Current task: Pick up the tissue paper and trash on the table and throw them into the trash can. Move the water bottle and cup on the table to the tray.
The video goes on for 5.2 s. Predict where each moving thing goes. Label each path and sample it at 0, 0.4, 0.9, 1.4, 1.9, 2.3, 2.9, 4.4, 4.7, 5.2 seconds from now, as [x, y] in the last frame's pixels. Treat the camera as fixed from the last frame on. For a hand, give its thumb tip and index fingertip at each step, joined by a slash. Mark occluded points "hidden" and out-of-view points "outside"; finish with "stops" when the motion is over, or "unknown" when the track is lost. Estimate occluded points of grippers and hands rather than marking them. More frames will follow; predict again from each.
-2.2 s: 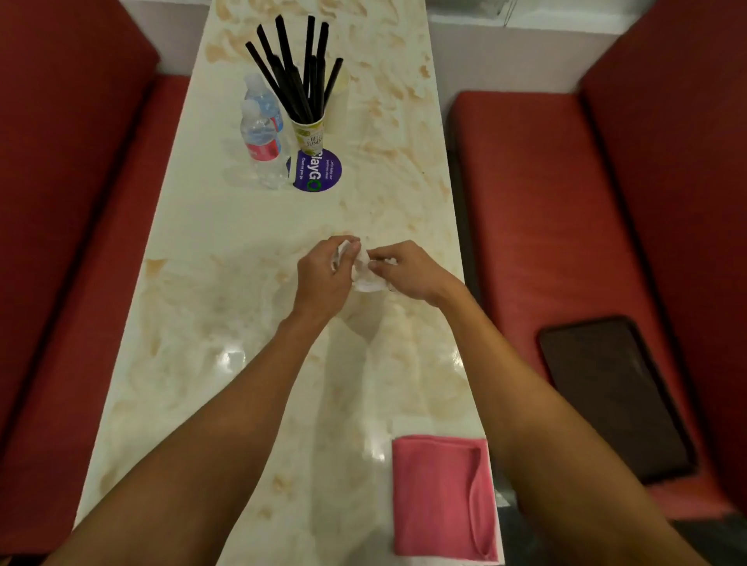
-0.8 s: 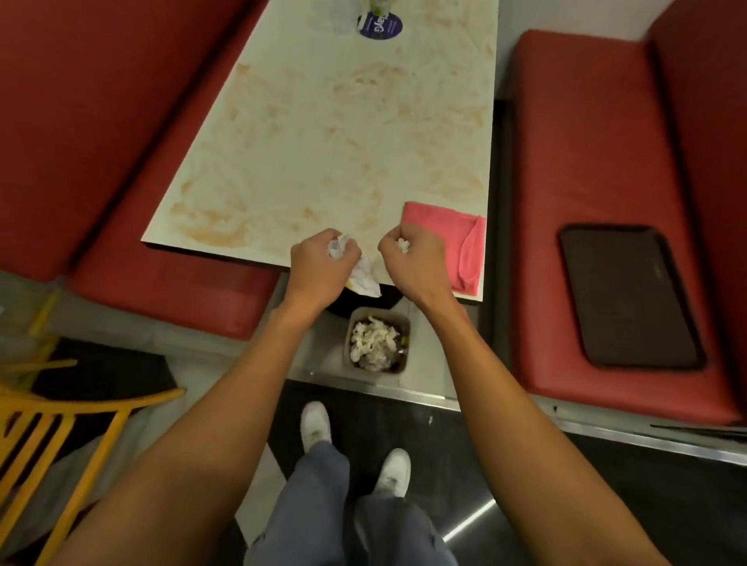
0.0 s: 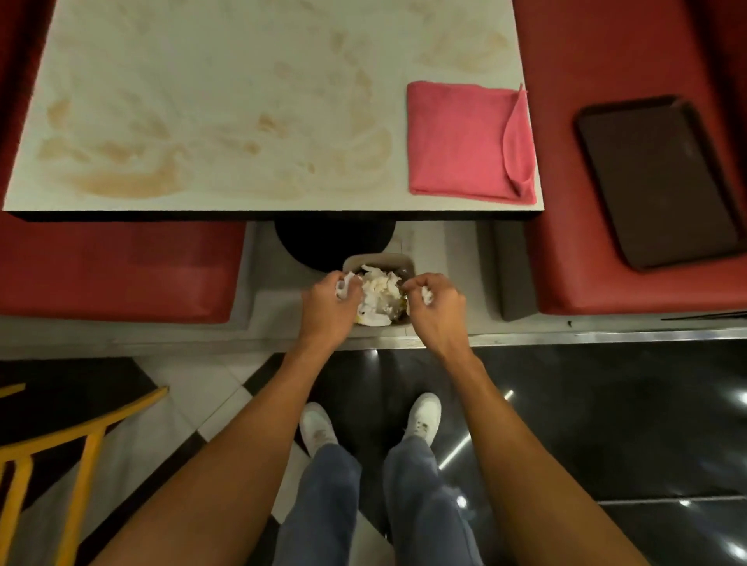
large crumpled white tissue: [348, 287] [352, 283] [346, 285] [375, 280] [374, 286] hidden hidden hidden hidden hidden
small white paper scrap: [426, 295] [401, 278] hidden hidden hidden hidden hidden hidden hidden hidden
left hand: [358, 279]/[357, 283] [352, 271]/[348, 275] [346, 273]/[346, 276] [376, 269]/[374, 265] [386, 293]/[375, 273] [373, 286]/[372, 277] [352, 243]/[359, 242] outside outside outside
right hand: [414, 288]/[406, 288] [398, 281]/[396, 271] [377, 301]/[382, 284] [397, 293]/[397, 266] [405, 293]/[403, 269] [401, 299]/[398, 273] [385, 281]/[386, 232] outside outside outside

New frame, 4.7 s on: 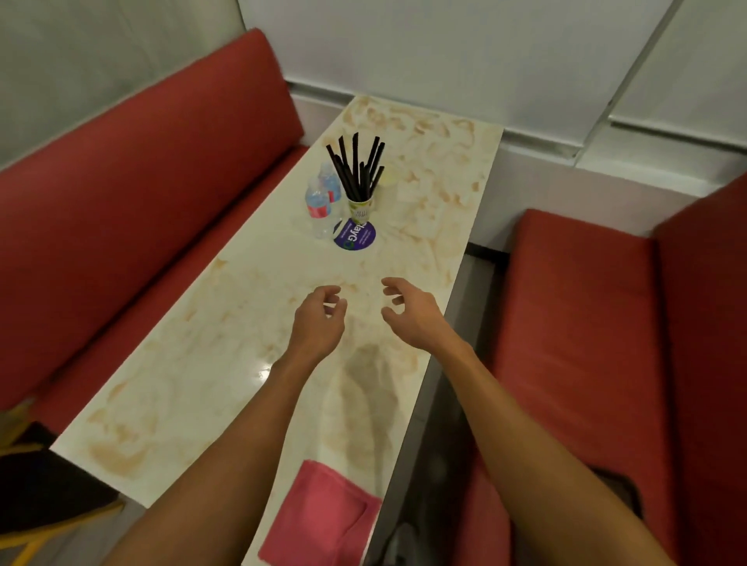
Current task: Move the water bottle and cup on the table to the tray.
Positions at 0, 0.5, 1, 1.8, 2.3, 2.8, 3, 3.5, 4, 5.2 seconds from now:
clear water bottle with pink label: [319, 210] [319, 210] [319, 210] [321, 210] [306, 205] [295, 217] [317, 235] [463, 327] [560, 458] [558, 509]
clear water bottle with pink label: [331, 187] [331, 187] [331, 187] [331, 191] [318, 187] [312, 195] [342, 214] [497, 324] [592, 460] [566, 493]
left hand: [340, 298]/[338, 289] [294, 232]/[296, 224] [304, 173]/[296, 166] [321, 183]/[310, 181] [302, 180]/[290, 177] [288, 188]/[279, 187] [314, 205]/[303, 201] [483, 301]/[472, 292] [578, 451]/[577, 440] [583, 522]/[581, 504]
right hand: [384, 307]/[384, 281] [342, 229]/[337, 205] [323, 164]/[310, 150] [328, 173]/[323, 164] [316, 163]/[312, 161] [315, 171]/[310, 166] [348, 187]/[343, 186] [523, 305]/[516, 304] [626, 458]/[625, 458] [594, 500]/[597, 488]

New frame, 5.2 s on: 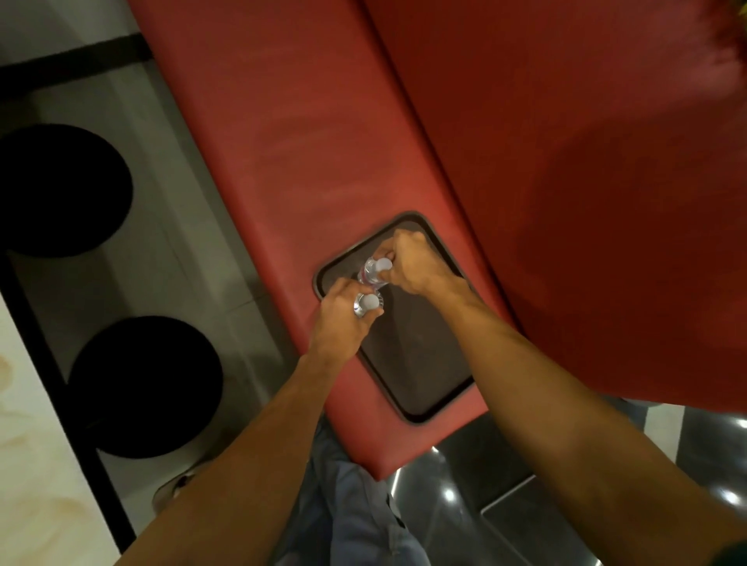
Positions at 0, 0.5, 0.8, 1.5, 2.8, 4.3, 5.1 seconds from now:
paper cup of black straws: hidden hidden hidden hidden outside outside [390, 264]
left hand: [381, 310]/[372, 294] [333, 290]/[332, 277] [194, 271]/[203, 259] outside outside outside [359, 293]/[355, 254]
right hand: [381, 277]/[378, 263] [369, 256]/[365, 243] [229, 226]/[223, 213] outside outside outside [368, 279]/[379, 246]

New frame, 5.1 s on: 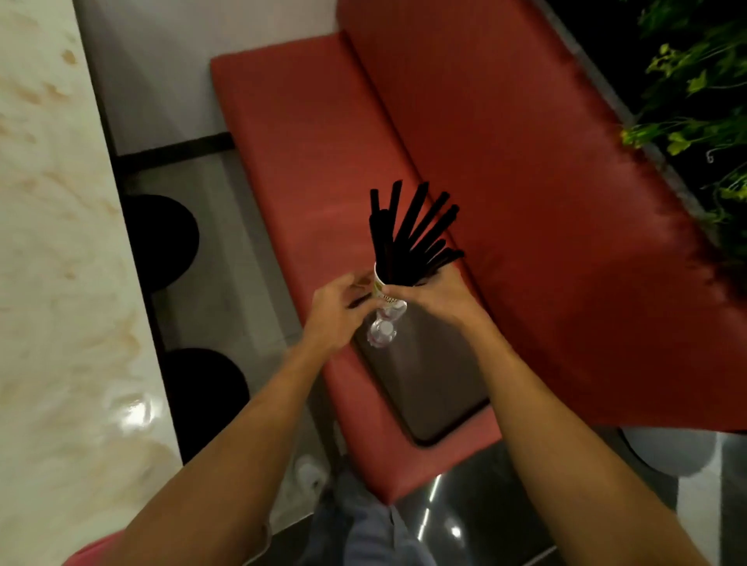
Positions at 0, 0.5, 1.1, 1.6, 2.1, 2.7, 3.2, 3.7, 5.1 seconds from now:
paper cup of black straws: [398, 277] [453, 284] [427, 285] stops
left hand: [378, 307]/[376, 279] [406, 294]/[401, 282] [395, 297]/[398, 293] [393, 297]/[395, 294] [386, 300]/[386, 297] [360, 302]/[366, 299] [158, 268]/[160, 258] outside outside
right hand: [385, 295]/[393, 274] [433, 298]/[448, 281] [410, 302]/[419, 290] [406, 303]/[416, 287] [421, 321]/[438, 296] [423, 332]/[440, 303] [237, 273]/[245, 231] outside outside

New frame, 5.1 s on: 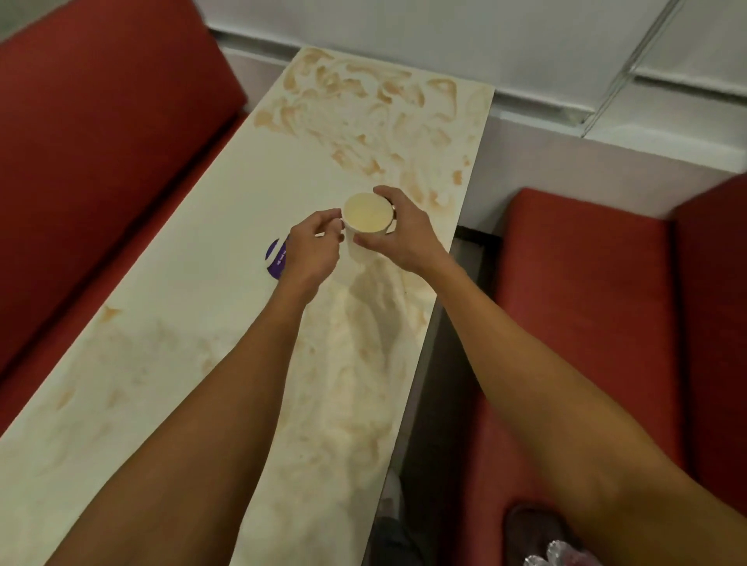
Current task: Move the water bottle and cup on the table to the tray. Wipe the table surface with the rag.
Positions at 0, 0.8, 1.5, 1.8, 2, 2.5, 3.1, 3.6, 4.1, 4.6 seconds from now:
pale yellow paper cup: [368, 217] outside outside outside outside outside outside stops
left hand: [334, 222]/[344, 213] [622, 538]/[633, 532] outside outside outside outside outside outside outside [360, 550]/[369, 535]
right hand: [356, 237]/[378, 192] outside/[694, 532] outside outside outside outside outside outside outside outside/[427, 525]

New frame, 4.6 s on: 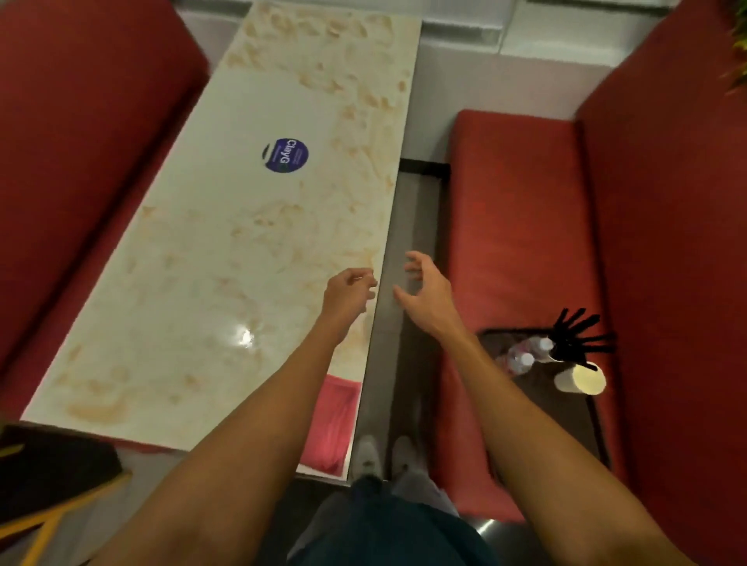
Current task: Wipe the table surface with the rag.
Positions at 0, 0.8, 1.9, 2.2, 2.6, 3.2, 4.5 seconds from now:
folded pink rag: [329, 425] [329, 425] [316, 411] [318, 410] [320, 410] [333, 402] [325, 391]
left hand: [368, 277]/[372, 273] [264, 344]/[269, 334] [250, 386]/[257, 364] [253, 388]/[260, 365] [252, 388]/[257, 363] [248, 384]/[254, 357] [241, 368]/[247, 341]
right hand: [394, 289]/[406, 257] [305, 352]/[305, 314] [289, 422]/[318, 389] [298, 413]/[325, 381] [281, 417]/[311, 380] [300, 406]/[327, 376] [286, 396]/[302, 362]

